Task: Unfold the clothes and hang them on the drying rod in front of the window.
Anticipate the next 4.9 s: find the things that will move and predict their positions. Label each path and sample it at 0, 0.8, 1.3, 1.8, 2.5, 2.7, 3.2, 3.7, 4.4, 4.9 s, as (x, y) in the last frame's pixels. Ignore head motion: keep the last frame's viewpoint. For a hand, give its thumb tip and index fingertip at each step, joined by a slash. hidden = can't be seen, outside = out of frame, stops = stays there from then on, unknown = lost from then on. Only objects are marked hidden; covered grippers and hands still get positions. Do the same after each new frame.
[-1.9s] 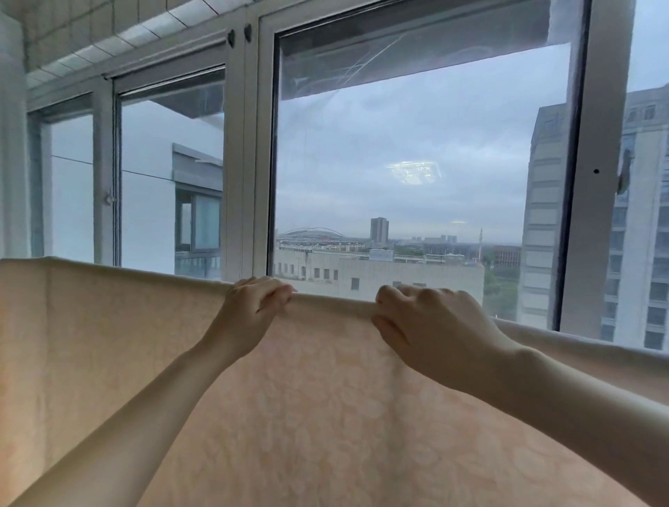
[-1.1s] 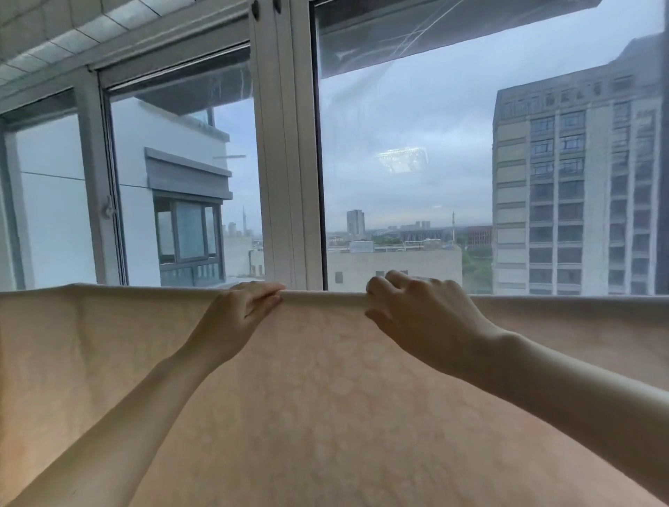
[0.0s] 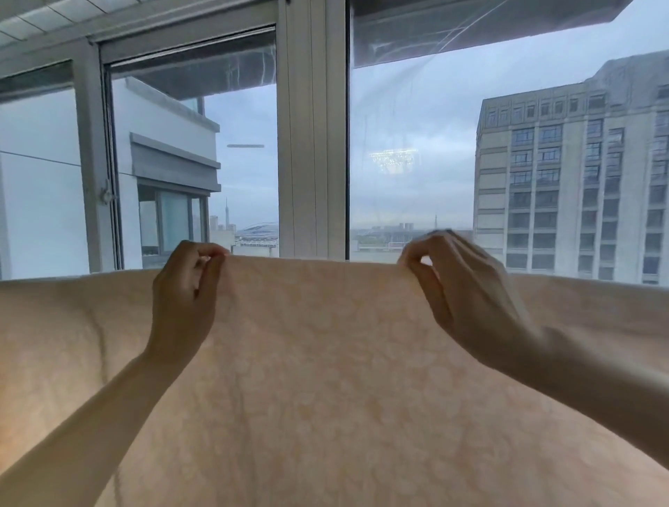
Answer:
peach patterned sheet: (355, 387) (344, 387) (286, 375) (167, 360) (136, 365) (133, 363) (122, 346) (116, 363) (127, 350) (66, 344)
left hand: (220, 256)/(226, 255) (247, 283)/(259, 279) (189, 280)/(202, 278) (96, 282)/(119, 271) (46, 288)/(55, 279) (45, 287)/(51, 280) (19, 253)/(23, 255) (13, 298)/(24, 300) (14, 286)/(22, 279) outside/(1, 287)
right hand: (409, 259)/(411, 262) (398, 319)/(392, 305) (307, 316)/(293, 299) (168, 297)/(169, 289) (104, 294)/(106, 282) (115, 289)/(105, 285) (110, 247)/(102, 248) (85, 300)/(78, 300) (87, 288)/(82, 275) (8, 281)/(21, 276)

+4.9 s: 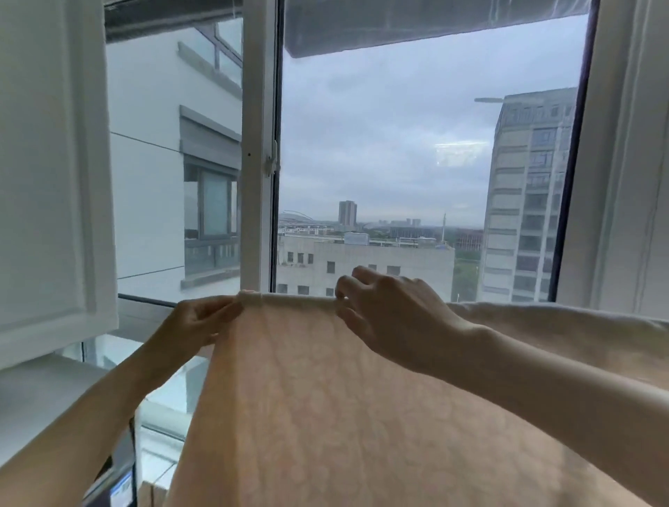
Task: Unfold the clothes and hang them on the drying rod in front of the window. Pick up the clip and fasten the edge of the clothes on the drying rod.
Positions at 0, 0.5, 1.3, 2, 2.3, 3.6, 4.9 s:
peach patterned sheet: (429, 429) (343, 409) (351, 438) (396, 473) (414, 489) outside outside
left hand: (243, 305)/(257, 302) (200, 286)/(205, 290) (218, 316)/(238, 311) (252, 349)/(236, 330) (220, 416)/(224, 391) unknown
right hand: (332, 302)/(336, 292) (301, 251)/(309, 257) (276, 299)/(284, 297) (338, 344)/(312, 299) (329, 364)/(312, 312) unknown

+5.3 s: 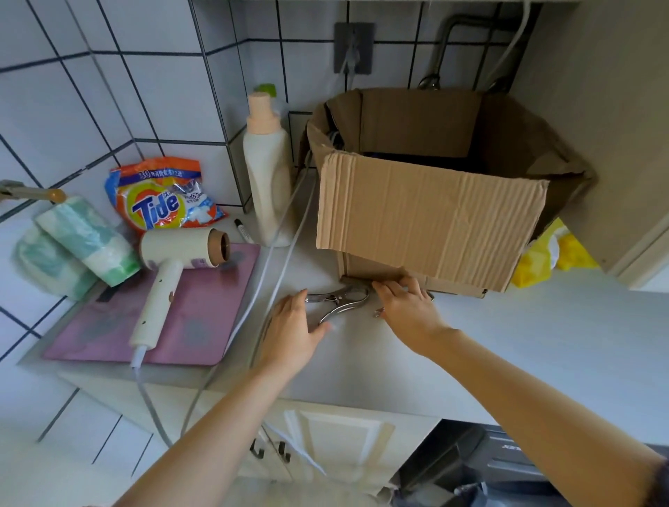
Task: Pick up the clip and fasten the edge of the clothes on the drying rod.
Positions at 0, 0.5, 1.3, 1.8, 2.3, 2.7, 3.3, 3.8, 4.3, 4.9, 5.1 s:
metal clip: (337, 303) (331, 324) outside outside hidden hidden hidden hidden hidden hidden hidden
metal clip: (380, 312) (391, 337) outside hidden hidden hidden hidden hidden hidden hidden hidden
left hand: (329, 319)/(302, 286) (331, 331)/(305, 298) outside unknown
right hand: (380, 307)/(376, 276) (393, 333)/(388, 286) outside unknown

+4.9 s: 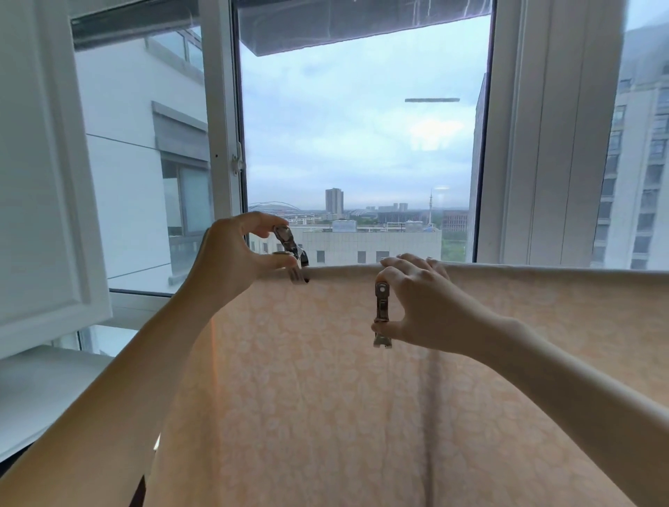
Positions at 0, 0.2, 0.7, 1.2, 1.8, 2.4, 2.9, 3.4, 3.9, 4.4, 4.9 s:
metal clip: (292, 253) (294, 257) (305, 265) (305, 265) (305, 265) hidden hidden hidden hidden hidden hidden
metal clip: (383, 314) (381, 315) (381, 323) (475, 334) outside outside outside outside outside hidden hidden
left hand: (301, 260)/(290, 221) (300, 264)/(293, 224) (300, 270)/(324, 215) (421, 279)/(432, 254) (580, 292)/(624, 258) outside outside outside outside outside outside
right hand: (365, 325)/(376, 278) (365, 326)/(374, 277) (367, 335)/(373, 287) (464, 343)/(473, 297) outside outside outside outside outside unknown

